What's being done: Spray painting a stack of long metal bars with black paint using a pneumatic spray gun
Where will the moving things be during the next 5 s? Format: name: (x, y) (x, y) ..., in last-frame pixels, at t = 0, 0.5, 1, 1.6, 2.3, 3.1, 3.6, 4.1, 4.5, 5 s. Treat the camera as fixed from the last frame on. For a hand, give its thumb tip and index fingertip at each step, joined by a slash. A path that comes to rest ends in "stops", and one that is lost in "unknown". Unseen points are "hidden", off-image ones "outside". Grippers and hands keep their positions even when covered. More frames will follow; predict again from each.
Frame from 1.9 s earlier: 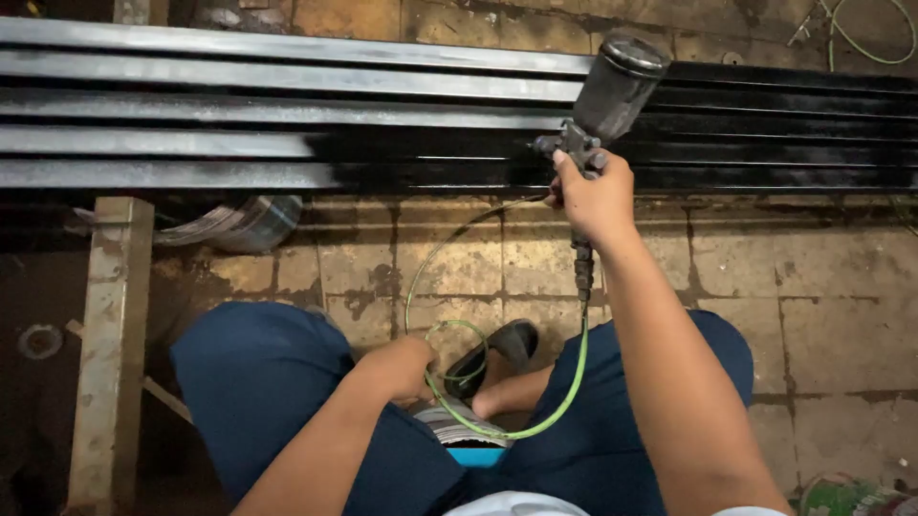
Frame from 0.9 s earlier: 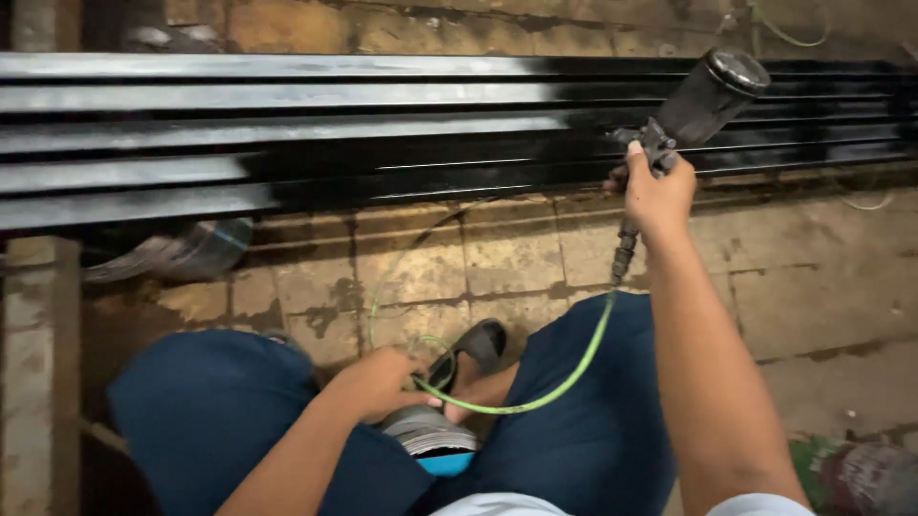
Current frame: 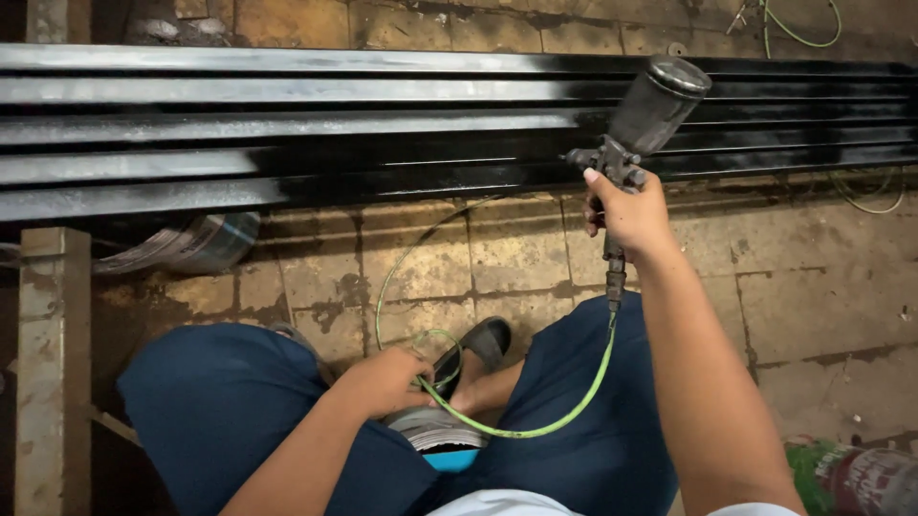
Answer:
pneumatic spray gun with paint cup: (621, 155) (622, 142) (667, 142) (628, 139) (543, 131) (401, 117) (329, 116) (266, 112) (298, 115) (352, 119)
green air hose: (572, 414) (558, 404) (560, 383) (558, 394) (532, 400) (493, 395) (472, 393) (452, 392) (460, 393) (474, 398)
left hand: (436, 401)/(429, 381) (430, 400)/(425, 377) (437, 393)/(426, 377) (432, 397)/(421, 381) (413, 411)/(402, 395) (396, 418)/(386, 401) (389, 422)/(379, 406) (389, 432)/(382, 405) (388, 430)/(382, 406) (392, 416)/(379, 406)
right hand: (589, 172)/(591, 191) (591, 156)/(608, 167) (631, 147)/(628, 161) (598, 150)/(611, 161) (517, 152)/(524, 168) (383, 146)/(392, 168) (312, 144)/(326, 162) (246, 139)/(274, 154) (277, 141)/(304, 146) (333, 141)/(343, 168)

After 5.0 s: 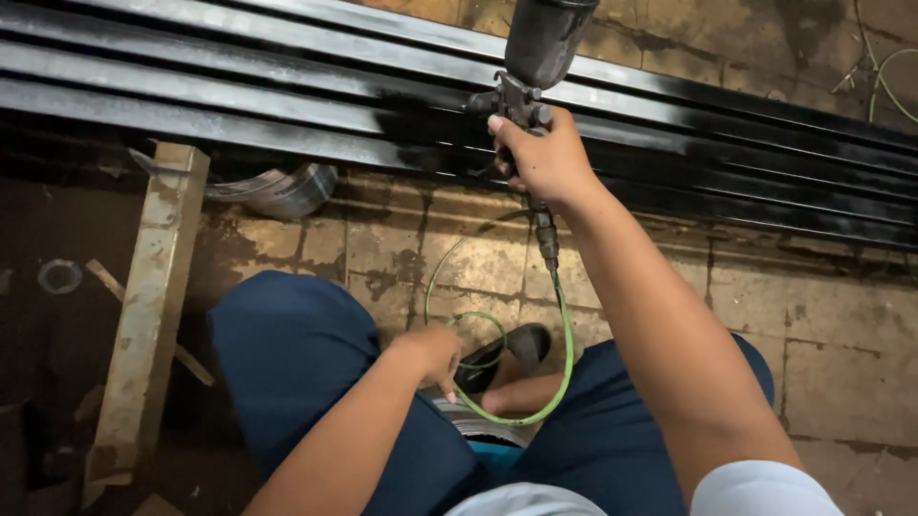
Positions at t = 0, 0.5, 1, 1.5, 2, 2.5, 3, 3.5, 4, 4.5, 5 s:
pneumatic spray gun with paint cup: (522, 99) (573, 114) (622, 132) (671, 145) (725, 156) (777, 163) (799, 171) (771, 165) (769, 164) (808, 166) (770, 163)
green air hose: (558, 396) (575, 400) (591, 405) (608, 408) (627, 410) (648, 406) (656, 410) (658, 415) (645, 407) (652, 390) (649, 404)
left hand: (453, 394)/(441, 381) (458, 393)/(449, 379) (466, 393)/(455, 372) (480, 391)/(470, 369) (499, 386)/(487, 368) (517, 379)/(501, 364) (523, 378)/(508, 365) (522, 382)/(510, 366) (521, 380)/(508, 363) (520, 377)/(503, 363) (522, 378)/(501, 366)
right hand: (496, 116)/(496, 145) (549, 133)/(545, 153) (591, 147)/(592, 169) (637, 158)/(642, 173) (693, 164)/(696, 180) (742, 173)/(741, 187) (761, 174)/(766, 193) (731, 174)/(737, 188) (733, 173)/(738, 186) (776, 169)/(766, 188) (731, 165)/(738, 184)

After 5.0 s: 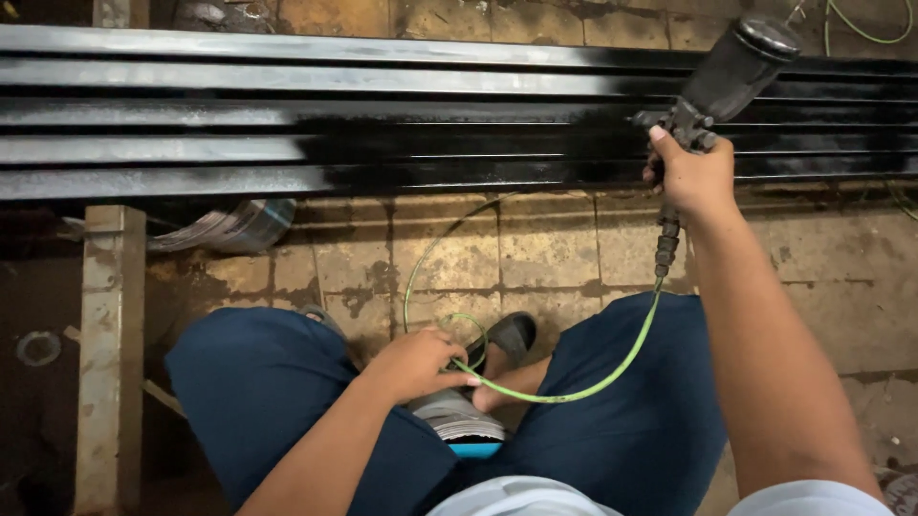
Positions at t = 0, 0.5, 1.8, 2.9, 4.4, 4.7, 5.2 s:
pneumatic spray gun with paint cup: (690, 120) (646, 109) (506, 99) (368, 83) (466, 99) (509, 102) (576, 111)
green air hose: (607, 381) (598, 385) (550, 392) (508, 378) (535, 389) (549, 391) (575, 397)
left hand: (478, 377)/(462, 367) (470, 386)/(456, 372) (452, 413)/(427, 395) (443, 419)/(409, 399) (445, 424)/(417, 401) (450, 420)/(423, 397) (463, 412)/(435, 387)
right hand: (652, 129)/(665, 145) (612, 126)/(618, 144) (480, 116)/(491, 148) (344, 107)/(368, 126) (442, 119)/(465, 118) (483, 123)/(491, 141) (548, 131)/(558, 142)

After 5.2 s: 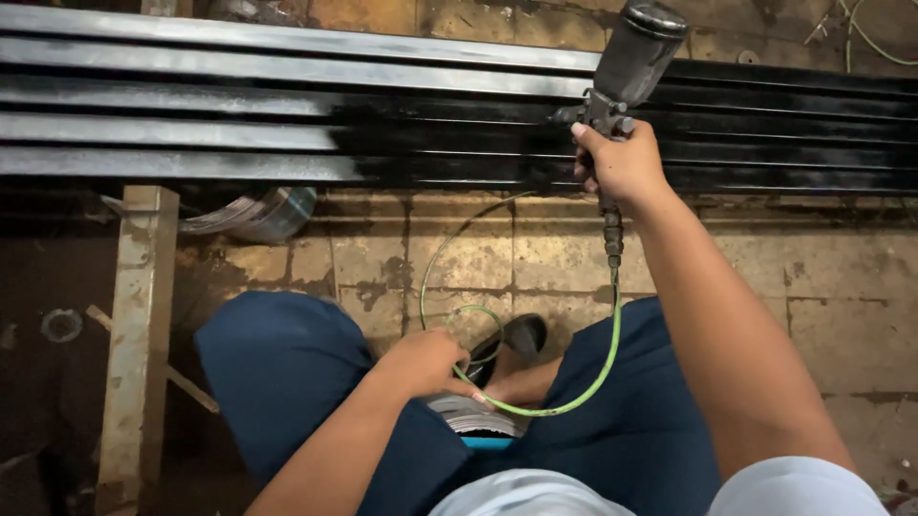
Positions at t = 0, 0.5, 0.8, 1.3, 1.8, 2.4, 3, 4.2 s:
pneumatic spray gun with paint cup: (605, 110) (663, 123) (709, 125) (756, 122) (684, 111) (593, 93) (460, 65) (372, 60)
green air hose: (592, 390) (614, 388) (629, 376) (645, 368) (627, 371) (601, 372) (561, 362) (524, 359)
left hand: (480, 401)/(451, 376) (493, 395)/(468, 372) (504, 371)/(480, 349) (519, 372)/(489, 334) (503, 371)/(476, 354) (492, 393)/(461, 373) (490, 398)/(444, 388) (482, 407)/(434, 396)
right hand: (577, 128)/(585, 140) (632, 135)/(637, 148) (676, 138)/(680, 151) (721, 128)/(719, 157) (651, 122)/(651, 144) (565, 109)/(575, 123) (436, 86)/(453, 104) (354, 85)/(372, 99)

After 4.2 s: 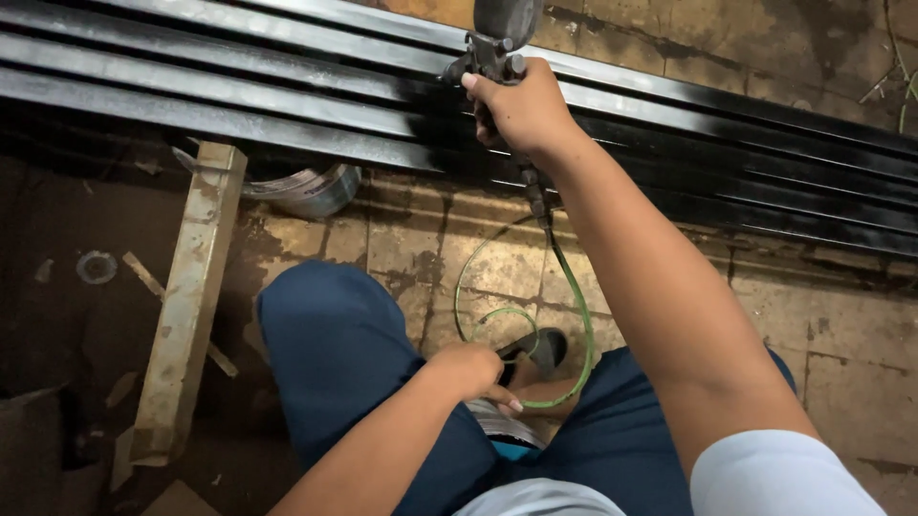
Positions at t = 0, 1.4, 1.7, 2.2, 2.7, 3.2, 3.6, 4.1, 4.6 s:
pneumatic spray gun with paint cup: (492, 56) (681, 132) (770, 149) (828, 151) (775, 140) (715, 122) (645, 103) (569, 77) (514, 53)
green air hose: (585, 373) (640, 396) (648, 390) (663, 376) (661, 377) (637, 377) (611, 374) (585, 366) (564, 360)
left hand: (522, 413)/(474, 394) (527, 412)/(495, 381) (525, 402)/(509, 374) (537, 369)/(536, 355) (533, 368)/(527, 352) (515, 376)/(511, 354) (492, 386)/(492, 373) (479, 392)/(481, 384) (476, 393)/(480, 381)
right hand: (468, 77)/(482, 94) (649, 145)/(653, 152) (735, 151)/(729, 162) (795, 150)/(789, 166) (742, 146)/(746, 157) (681, 133)/(678, 144) (614, 115)/(614, 127) (542, 94)/(555, 113) (489, 66)/(498, 79)

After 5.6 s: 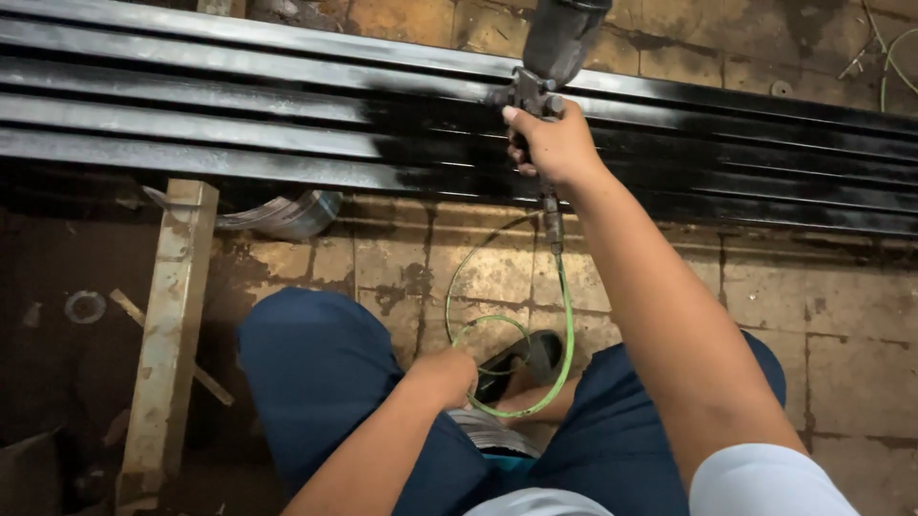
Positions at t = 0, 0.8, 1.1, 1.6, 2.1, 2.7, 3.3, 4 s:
pneumatic spray gun with paint cup: (534, 93) (666, 123) (723, 136) (800, 142) (774, 142) (736, 128) (666, 109) (544, 81)
green air hose: (564, 376) (613, 380) (633, 383) (657, 381) (658, 385) (653, 389) (636, 386) (588, 374)
left hand: (464, 407)/(470, 394) (493, 395)/(488, 382) (510, 390)/(502, 377) (536, 391)/(531, 378) (535, 394)/(524, 380) (532, 399)/(515, 381) (524, 412)/(500, 392) (511, 415)/(479, 408)
right hand: (507, 109)/(525, 116) (636, 135)/(634, 148) (693, 145)/(688, 156) (768, 142)/(764, 157) (739, 149)/(744, 165) (698, 140)/(709, 155) (631, 126)/(644, 141) (517, 103)/(536, 111)

